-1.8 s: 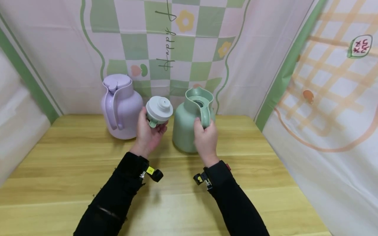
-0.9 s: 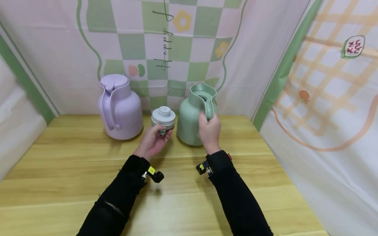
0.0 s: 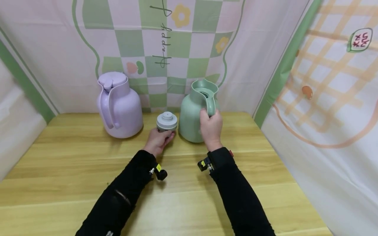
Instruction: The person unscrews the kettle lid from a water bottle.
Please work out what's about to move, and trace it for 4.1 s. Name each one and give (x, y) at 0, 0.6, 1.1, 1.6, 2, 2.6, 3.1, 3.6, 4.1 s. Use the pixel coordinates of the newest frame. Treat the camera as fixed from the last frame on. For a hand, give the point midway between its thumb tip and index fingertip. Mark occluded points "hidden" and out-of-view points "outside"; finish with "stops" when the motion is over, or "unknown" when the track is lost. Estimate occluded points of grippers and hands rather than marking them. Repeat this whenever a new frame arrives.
green kettle: (197, 113) (201, 112) (204, 112) stops
white and green kettle lid: (167, 123) (170, 125) (173, 127) (174, 128) stops
left hand: (178, 130) (181, 133) (184, 134) (186, 136) (184, 136) (188, 140) (187, 139) (187, 140) (170, 127)
right hand: (213, 113) (219, 113) (223, 113) (224, 113) (224, 113) (224, 113) (224, 113) (224, 114) (221, 110)

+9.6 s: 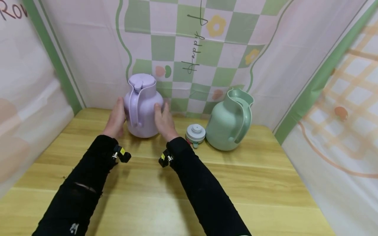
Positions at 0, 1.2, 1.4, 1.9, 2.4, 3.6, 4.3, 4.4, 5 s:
purple kettle: (143, 108) (145, 110) (147, 111) (148, 114) (149, 117) (156, 126) (162, 131) (163, 132) (166, 134)
left hand: (129, 97) (135, 103) (135, 104) (134, 106) (135, 108) (143, 113) (149, 119) (150, 119) (153, 123)
right hand: (170, 102) (171, 104) (172, 104) (175, 107) (178, 109) (185, 117) (192, 122) (193, 123) (197, 126)

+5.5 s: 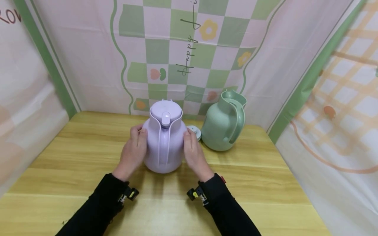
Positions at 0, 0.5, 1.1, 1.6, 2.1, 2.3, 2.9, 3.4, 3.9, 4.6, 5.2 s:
purple kettle: (164, 138) (166, 138) (168, 139) (169, 139) (169, 139) (169, 139) (169, 139) (169, 139) (169, 139) (171, 139) (177, 141)
left hand: (151, 127) (154, 127) (156, 127) (156, 128) (156, 127) (156, 127) (156, 127) (156, 127) (156, 127) (158, 128) (164, 129)
right hand: (194, 129) (196, 130) (199, 131) (199, 130) (200, 129) (204, 128) (192, 139) (182, 143) (173, 147) (169, 150) (176, 150)

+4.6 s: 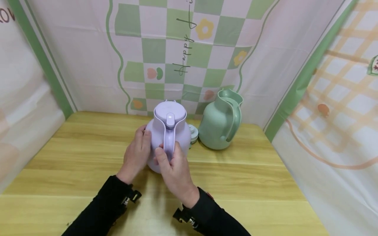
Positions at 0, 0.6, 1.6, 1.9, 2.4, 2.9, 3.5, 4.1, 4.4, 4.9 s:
purple kettle: (168, 138) (174, 139) stops
left hand: (155, 127) (161, 128) (162, 124) (162, 111) (182, 100) (196, 108) (197, 117) (197, 121) stops
right hand: (167, 148) (174, 149) (179, 146) (179, 147) (179, 148) (179, 149) (179, 147) stops

